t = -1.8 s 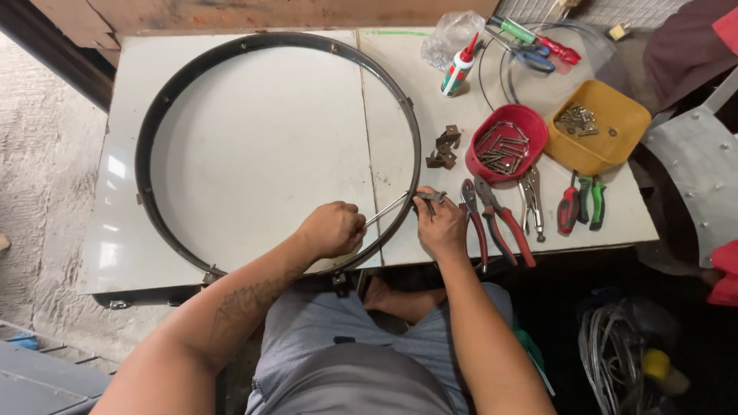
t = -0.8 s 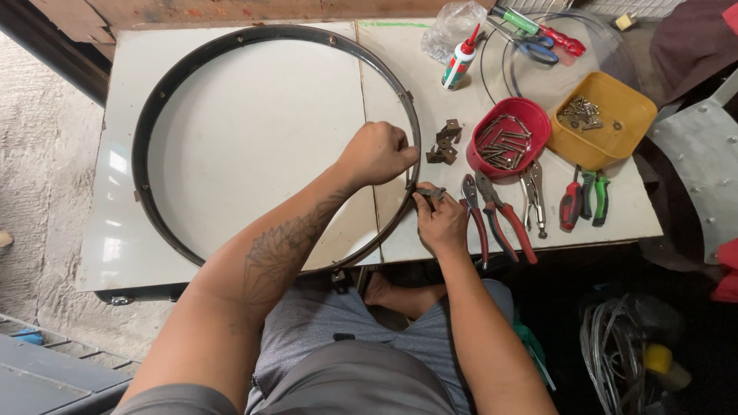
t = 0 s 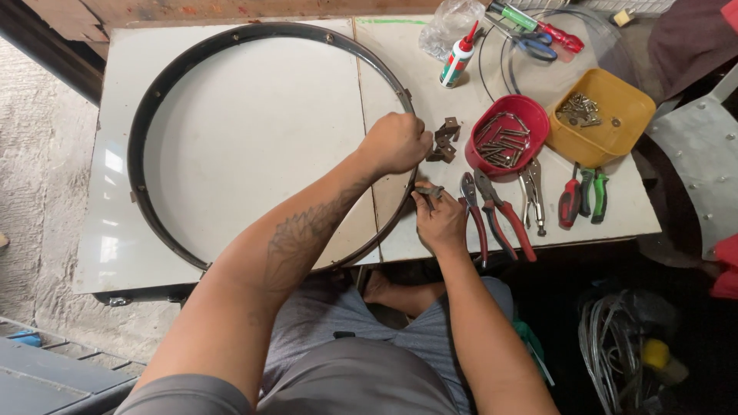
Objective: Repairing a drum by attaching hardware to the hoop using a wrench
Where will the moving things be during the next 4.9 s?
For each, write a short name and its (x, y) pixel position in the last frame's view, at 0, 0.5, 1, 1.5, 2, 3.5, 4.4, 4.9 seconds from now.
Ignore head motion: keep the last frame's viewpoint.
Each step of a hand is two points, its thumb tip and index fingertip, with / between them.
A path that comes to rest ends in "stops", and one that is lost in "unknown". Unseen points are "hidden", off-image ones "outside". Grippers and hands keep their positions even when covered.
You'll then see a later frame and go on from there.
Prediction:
long silver wrench: (413, 171) (393, 206) (388, 211) (380, 193) (410, 170) (400, 183) (395, 195) (393, 202)
left hand: (428, 137)/(412, 148) (389, 219)/(373, 224) (375, 233)/(365, 244) (376, 201)/(358, 208) (414, 155)/(393, 164) (396, 173)/(380, 183) (421, 164)/(403, 176) (390, 210)/(373, 219)

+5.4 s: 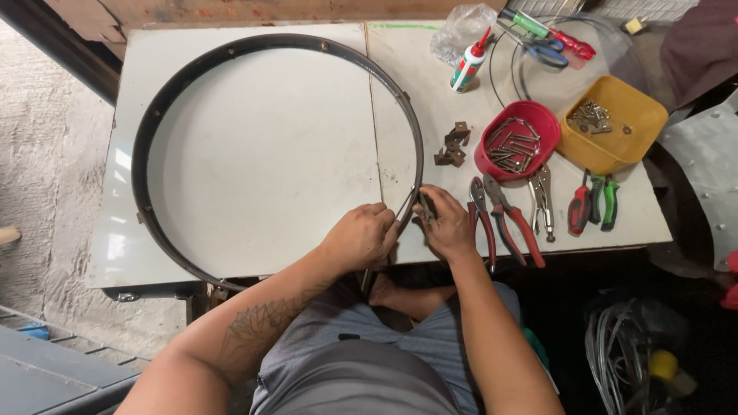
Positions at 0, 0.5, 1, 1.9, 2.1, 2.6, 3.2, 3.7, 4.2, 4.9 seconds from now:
long silver wrench: (402, 209) (399, 216) (390, 205) (408, 197) (413, 195) (402, 214) (403, 193) (420, 179) (412, 199) (391, 212)
left hand: (399, 223)/(385, 231) (389, 242)/(378, 245) (386, 215)/(368, 226) (425, 187)/(398, 195) (410, 206)/(394, 218) (390, 243)/(379, 243) (400, 199)/(379, 208) (427, 160)/(408, 173) (411, 212)/(393, 219) (389, 230)/(372, 238)

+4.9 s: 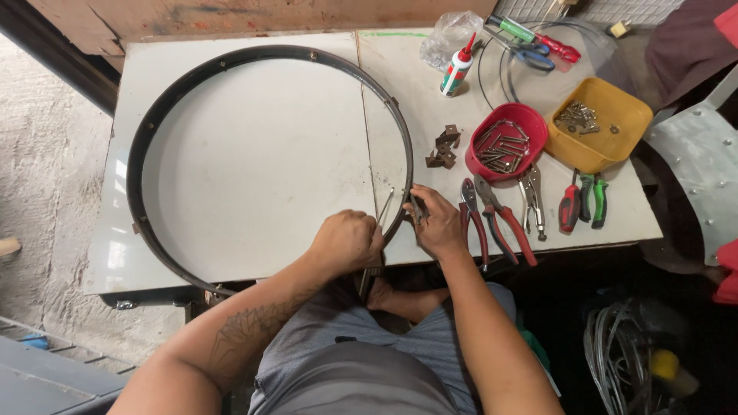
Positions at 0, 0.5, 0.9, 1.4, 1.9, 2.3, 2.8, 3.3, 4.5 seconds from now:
long silver wrench: (383, 212) (399, 196) (409, 187) (404, 199) (393, 219) (381, 206) (401, 192) hidden (391, 220)
left hand: (381, 230)/(365, 238) (400, 203)/(376, 213) (417, 173)/(396, 181) (403, 214)/(388, 219) (376, 251)/(372, 244) (377, 217)/(361, 230) (395, 188)/(378, 199) (410, 183)/(392, 194) (375, 249)/(367, 247)

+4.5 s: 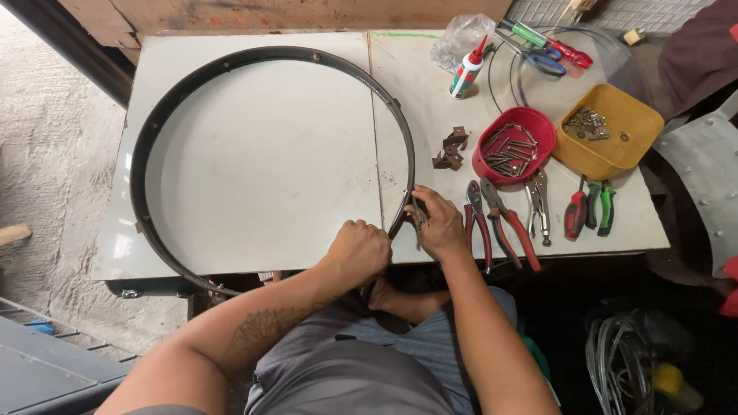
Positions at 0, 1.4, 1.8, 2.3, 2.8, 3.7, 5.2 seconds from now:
black drum hoop: (272, 172) (270, 149) (265, 148) (260, 146) (278, 147) (287, 145) (283, 142)
long silver wrench: (397, 219) (282, 226) (316, 214) (292, 225) (290, 235) (302, 238) hidden
dark metal wrench: (420, 210) (444, 202) (440, 202) (440, 202) (437, 198) (428, 188) (428, 174)
left hand: (379, 247)/(372, 245) (267, 247)/(255, 256) (301, 239)/(300, 243) (273, 240)/(270, 250) (267, 239)/(262, 251) (279, 242)/(272, 252) (393, 167)/(379, 177)
right hand: (404, 207)/(412, 194) (429, 198)/(432, 194) (425, 199)/(428, 197) (423, 197)/(425, 195) (423, 194)/(425, 192) (413, 188)/(415, 186) (411, 182)/(419, 178)

